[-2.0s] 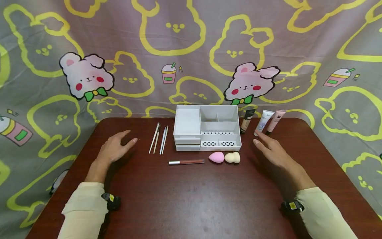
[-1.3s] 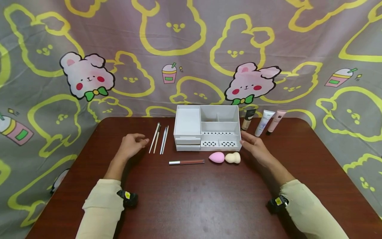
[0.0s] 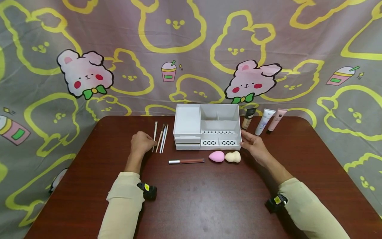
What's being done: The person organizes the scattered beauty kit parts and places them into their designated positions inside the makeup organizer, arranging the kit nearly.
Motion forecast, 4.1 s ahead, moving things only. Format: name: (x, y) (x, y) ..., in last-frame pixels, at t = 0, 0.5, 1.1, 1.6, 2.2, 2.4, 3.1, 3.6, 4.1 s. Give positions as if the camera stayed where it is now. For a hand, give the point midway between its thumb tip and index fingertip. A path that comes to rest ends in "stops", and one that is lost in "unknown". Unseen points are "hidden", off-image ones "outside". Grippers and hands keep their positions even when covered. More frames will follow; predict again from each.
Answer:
white makeup brush: (155, 137) (155, 137) (155, 136) (153, 134) (158, 124) (159, 123) (165, 115) (173, 111) (181, 110)
left hand: (154, 143) (154, 143) (154, 142) (152, 140) (157, 132) (159, 130) (165, 122) (173, 120) (181, 118)

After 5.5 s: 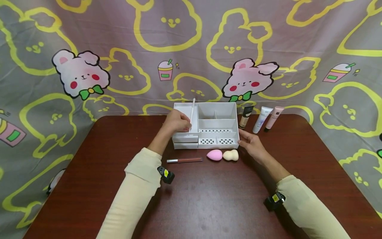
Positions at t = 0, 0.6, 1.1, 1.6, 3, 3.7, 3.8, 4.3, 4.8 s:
left hand: (190, 125) (190, 125) (191, 127) (192, 126) (167, 118) (152, 130) (152, 132) (155, 139) (155, 140)

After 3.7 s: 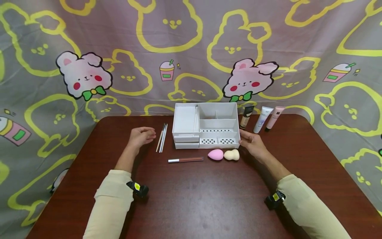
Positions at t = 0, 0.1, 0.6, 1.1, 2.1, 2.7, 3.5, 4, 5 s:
beige makeup brush with dark bristles: (160, 137) (160, 137) (160, 137) (159, 137) (157, 138) (158, 136) (162, 129) (165, 123) (174, 116)
left hand: (153, 130) (154, 132) (156, 139) (157, 140) (158, 140) (157, 138) (161, 131) (165, 126) (174, 118)

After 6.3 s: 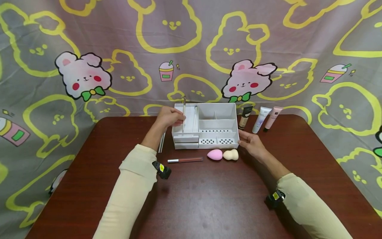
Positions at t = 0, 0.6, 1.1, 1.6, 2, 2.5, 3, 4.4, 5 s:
beige makeup brush with dark bristles: (184, 114) (187, 116) (190, 118) (193, 119) stops
left hand: (185, 117) (188, 120) (191, 122) (193, 123) (193, 123) (189, 122) (185, 119) (161, 131) (160, 140)

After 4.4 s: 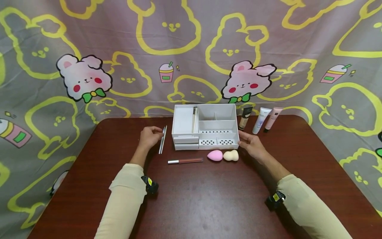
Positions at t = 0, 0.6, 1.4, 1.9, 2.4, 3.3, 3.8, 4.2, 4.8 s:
pale lavender cosmetic pencil: (162, 140) (161, 140) (161, 141) (161, 140) (160, 139) (162, 132) (164, 127) (166, 123) (170, 118)
left hand: (161, 132) (160, 141) (161, 143) (162, 142) (160, 140) (161, 133) (163, 129) (166, 125) (170, 119)

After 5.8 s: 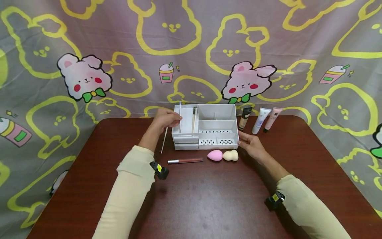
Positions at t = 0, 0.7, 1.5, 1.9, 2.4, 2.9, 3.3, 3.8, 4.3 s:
pale lavender cosmetic pencil: (180, 118) (187, 119) (192, 119) stops
left hand: (181, 117) (188, 120) (192, 121) (192, 122) (192, 122) (191, 120) (185, 115) (175, 114) (167, 119)

